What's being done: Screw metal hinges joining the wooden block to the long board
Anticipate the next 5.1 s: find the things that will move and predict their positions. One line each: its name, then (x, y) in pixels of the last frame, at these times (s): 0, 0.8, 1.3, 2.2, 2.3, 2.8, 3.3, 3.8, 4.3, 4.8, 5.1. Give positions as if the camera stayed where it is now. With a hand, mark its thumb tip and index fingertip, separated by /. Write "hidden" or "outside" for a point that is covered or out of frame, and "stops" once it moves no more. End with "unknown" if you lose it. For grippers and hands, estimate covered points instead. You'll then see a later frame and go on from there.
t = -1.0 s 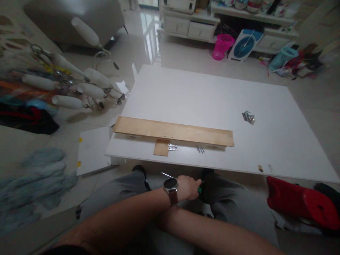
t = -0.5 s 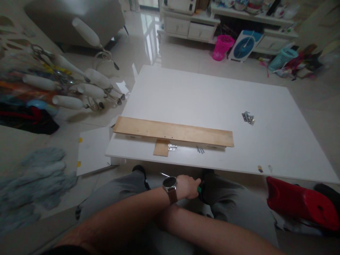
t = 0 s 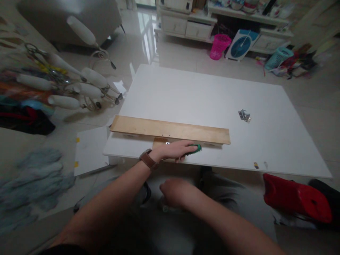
green-handled screwdriver: (193, 149) (219, 142) (221, 139) (223, 137) (222, 138) (224, 138) (228, 138) (230, 138) (232, 137) (232, 135) (231, 138)
left hand: (200, 149)/(194, 155) (210, 140)/(210, 137) (198, 154)/(199, 156) (197, 153)/(197, 154) (197, 154)/(197, 154) (197, 153)/(198, 154) (201, 159)/(202, 155) (204, 161)/(206, 151) (205, 161)/(208, 151) stops
right hand: (166, 196)/(167, 193) (212, 141)/(215, 134) (214, 139)/(218, 134) (217, 136)/(222, 133) (216, 137)/(220, 134) (217, 136)/(223, 133) (221, 135)/(227, 131) (222, 136)/(229, 131) (226, 135)/(232, 131) (225, 134)/(233, 129) (221, 136)/(234, 136)

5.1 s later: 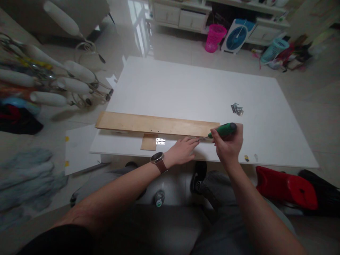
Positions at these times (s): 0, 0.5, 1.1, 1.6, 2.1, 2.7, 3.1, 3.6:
green-handled screwdriver: (219, 132) (224, 130) (225, 129) (218, 126) (202, 123) (197, 119) (195, 119) (200, 117)
silver metal hinge: (160, 142) (160, 142) (160, 142) (164, 143) (166, 149) (167, 151) (167, 149) (170, 152)
small dark screw: hidden (203, 140) (200, 139) (190, 139) (177, 137) (174, 133) stops
left hand: (195, 154)/(200, 143) (187, 148)/(190, 146) (159, 140)/(156, 142) (161, 144)/(158, 141) (161, 154)/(160, 156) (161, 156)/(160, 156) (166, 154)/(161, 157) (167, 155)/(165, 155)
right hand: (209, 130)/(223, 129) (215, 127)/(227, 128) (217, 124)/(230, 126) (210, 121)/(223, 123) (194, 117)/(208, 119) (190, 113)/(204, 117) (188, 114)/(201, 117) (192, 111)/(205, 115)

